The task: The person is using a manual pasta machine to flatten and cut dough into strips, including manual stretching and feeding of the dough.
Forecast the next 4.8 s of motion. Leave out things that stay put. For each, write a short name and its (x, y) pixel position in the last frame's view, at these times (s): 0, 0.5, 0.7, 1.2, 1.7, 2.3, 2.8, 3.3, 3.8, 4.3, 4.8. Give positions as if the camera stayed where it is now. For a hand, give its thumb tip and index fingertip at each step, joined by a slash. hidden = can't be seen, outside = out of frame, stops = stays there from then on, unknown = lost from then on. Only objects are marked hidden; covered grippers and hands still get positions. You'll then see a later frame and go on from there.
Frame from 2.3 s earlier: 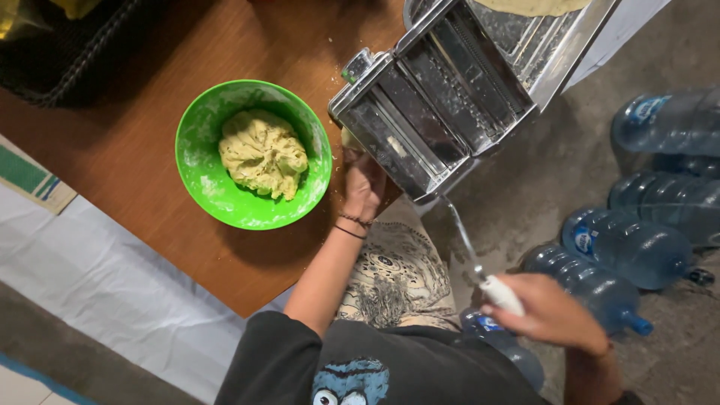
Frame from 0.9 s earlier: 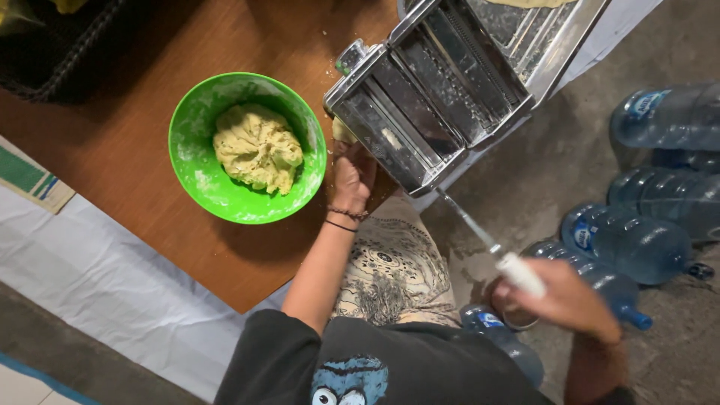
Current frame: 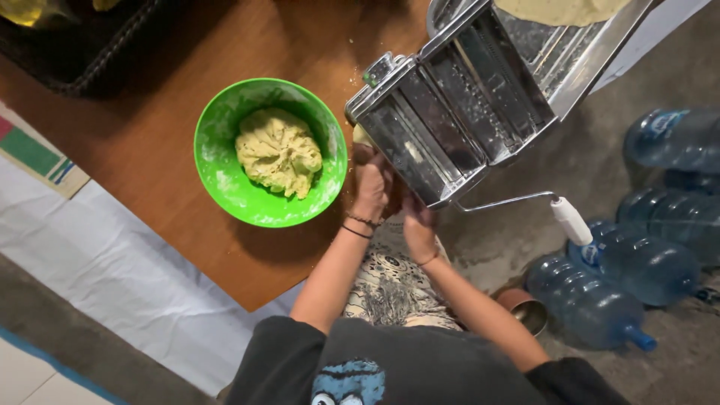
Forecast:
small flattened dough sheet: (361, 135) (359, 130) (358, 130) (358, 129) (369, 146) (380, 164) (381, 176) (374, 209) (428, 206) (515, 191) (492, 93)
left hand: (397, 133)/(389, 136) (410, 135)/(405, 131) (407, 136)/(402, 131) (403, 137)/(399, 132) (374, 134)/(376, 131) (359, 137)/(355, 123) (378, 177)/(368, 165) (356, 198)/(357, 181) (354, 194)/(349, 166) (408, 177)/(424, 161) (471, 43)/(467, 37)
right hand: (391, 202)/(393, 187) (408, 180)/(406, 184) (403, 174)/(400, 178) (396, 174)/(391, 180) (401, 181)/(389, 193) (400, 218)/(401, 213) (408, 227)/(399, 218) (418, 269)/(411, 247) (495, 215)/(489, 195) (593, 185)/(585, 161) (565, 84)/(567, 40)

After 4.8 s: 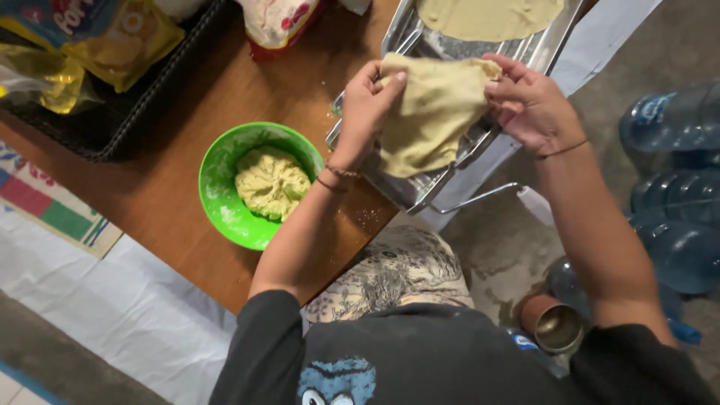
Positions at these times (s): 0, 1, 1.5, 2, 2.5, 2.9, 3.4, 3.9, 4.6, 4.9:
small flattened dough sheet: (432, 110) (450, 101) (494, 74) (512, 39) (507, 76) (493, 103) (472, 135) (452, 117) (476, 114) (496, 105)
left hand: (404, 75)/(402, 71) (451, 83)/(439, 30) (420, 122)/(434, 109) (406, 34)/(407, 18) (417, 55)/(424, 51) (397, 92)/(408, 113) (398, 112)/(420, 103) (399, 94)/(408, 91) (406, 83)/(418, 80) (423, 79)/(429, 82)
right hand: (487, 94)/(484, 60) (451, 68)/(464, 73) (556, 58)/(552, 46) (634, 15)/(623, 6) (607, 56)/(615, 44) (591, 70)/(604, 55) (566, 96)/(566, 79) (497, 81)/(497, 78) (549, 94)/(546, 87) (578, 104)/(581, 87)

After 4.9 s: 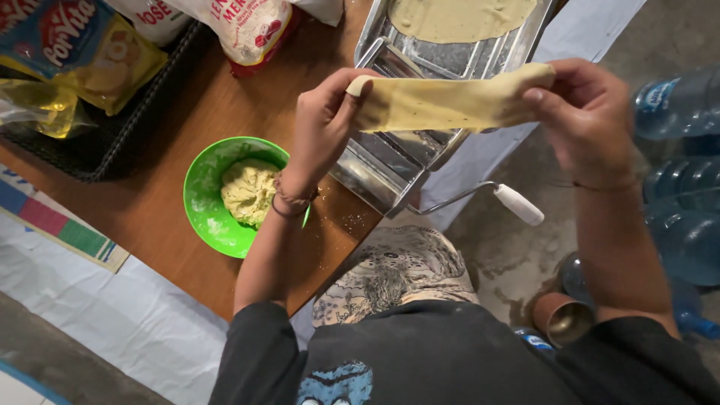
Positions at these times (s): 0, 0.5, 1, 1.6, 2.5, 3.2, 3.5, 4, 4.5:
small flattened dough sheet: (446, 104) (421, 86) (426, 107) (414, 126) (419, 127) (431, 159) (404, 165) (412, 166) (394, 142)
left hand: (367, 83)/(379, 85) (354, 59)/(366, 69) (357, 99)/(375, 94) (355, 139)/(370, 137) (385, 111)/(376, 98) (368, 143)/(373, 136) (356, 148)/(361, 145) (354, 153)/(362, 151) (356, 143)/(353, 137)
right hand: (529, 97)/(530, 80) (489, 58)/(488, 38) (501, 101)/(499, 86) (481, 149)/(467, 155) (458, 104)/(466, 104) (466, 151)/(477, 137) (430, 145)/(433, 135) (421, 133)/(424, 129) (392, 113)/(395, 108)

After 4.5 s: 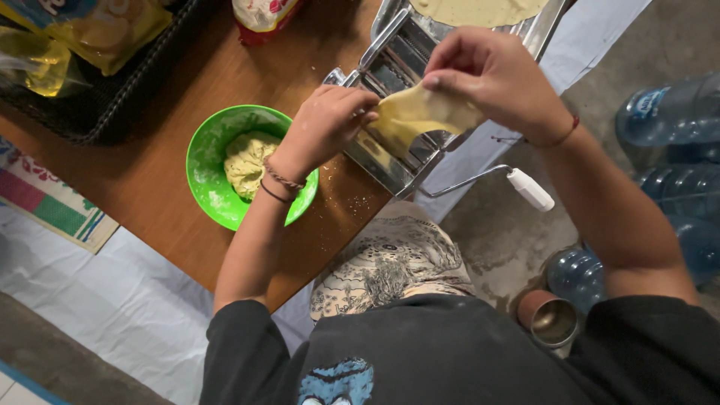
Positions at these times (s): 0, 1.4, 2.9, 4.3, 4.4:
pasta machine crank with white handle: (528, 188) (528, 188) (528, 188) (517, 184) (514, 180)
small flattened dough sheet: (419, 115) (433, 135) (422, 136) stops
left hand: (375, 116)/(373, 109) (434, 149)/(413, 138) (448, 112)/(454, 111) (438, 146)/(457, 137) (439, 149)/(456, 140)
right hand: (424, 80)/(427, 76) (423, 117)/(417, 102) (465, 118)/(464, 109) (515, 180)/(517, 157) (500, 196)/(508, 169)

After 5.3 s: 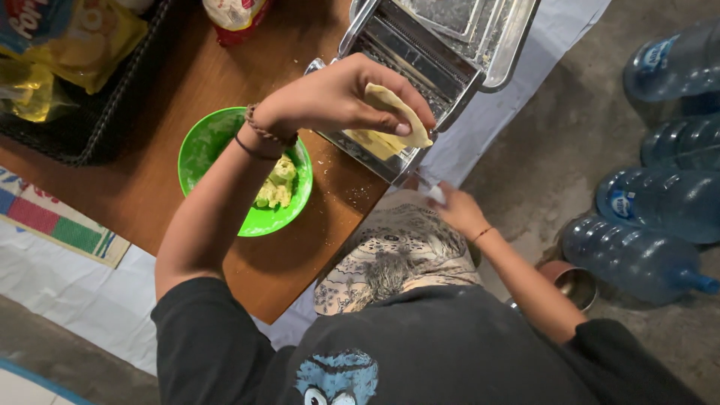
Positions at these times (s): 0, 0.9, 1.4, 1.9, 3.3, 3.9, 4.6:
pasta machine crank with white handle: (435, 195) (477, 255) (520, 164) (434, 198) (482, 161) (420, 246) (505, 231)
small flattened dough sheet: (394, 121) (404, 100) (404, 98) (402, 100) (396, 99) (394, 101) (390, 102)
left hand: (410, 133)/(431, 123) (432, 91)/(451, 86) (435, 94)/(458, 91) (434, 95)/(455, 96) (425, 92)/(447, 89) (419, 89)/(441, 88) (418, 75)/(431, 80)
right hand: (426, 199)/(432, 196) (467, 266)/(477, 257) (497, 173)/(517, 170) (426, 208)/(429, 203) (477, 172)/(481, 158) (411, 261)/(416, 251) (498, 236)/(504, 236)

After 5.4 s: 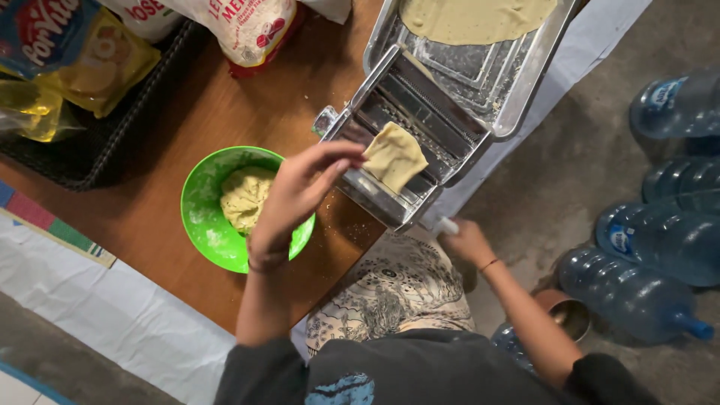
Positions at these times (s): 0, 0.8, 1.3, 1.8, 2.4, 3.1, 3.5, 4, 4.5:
pasta machine crank with white handle: (448, 226) (448, 324) (531, 237) (460, 218) (423, 310) (533, 228) (477, 208) (428, 257) (430, 316)
small flattened dough sheet: (394, 156) (394, 156) (394, 156) (394, 156) (394, 156) (394, 156) (394, 156) (372, 186) (368, 193)
left hand: (349, 165)/(366, 146) (367, 201)/(328, 168) (367, 201)/(327, 167) (381, 203)/(326, 164) (377, 205)/(328, 168) (331, 196)/(344, 182) (329, 197)/(343, 170) (334, 196)/(348, 168) (332, 191)/(358, 165)
right hand: (443, 247)/(442, 231) (441, 343)/(448, 328) (526, 242)/(533, 241) (461, 231)/(461, 208) (411, 323)/(419, 313) (520, 230)/(538, 241) (470, 219)/(472, 202) (425, 273)/(428, 265) (418, 336)/(437, 332)

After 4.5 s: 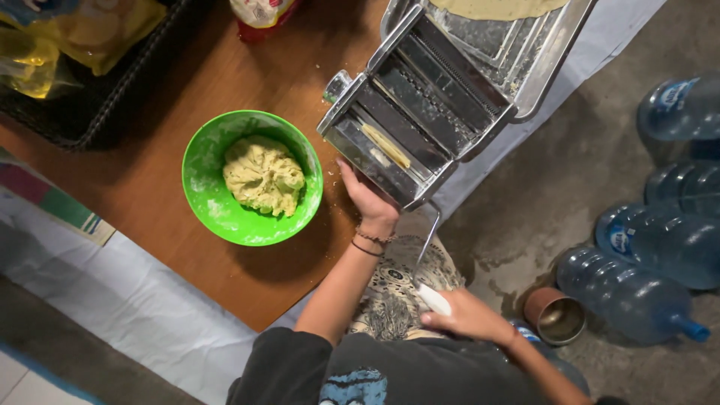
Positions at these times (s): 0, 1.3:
pasta machine crank with white handle: (433, 299) (512, 188)
left hand: (339, 162)/(366, 137) (358, 157)/(367, 140)
right hand: (420, 318)/(440, 316) (499, 205)/(515, 210)

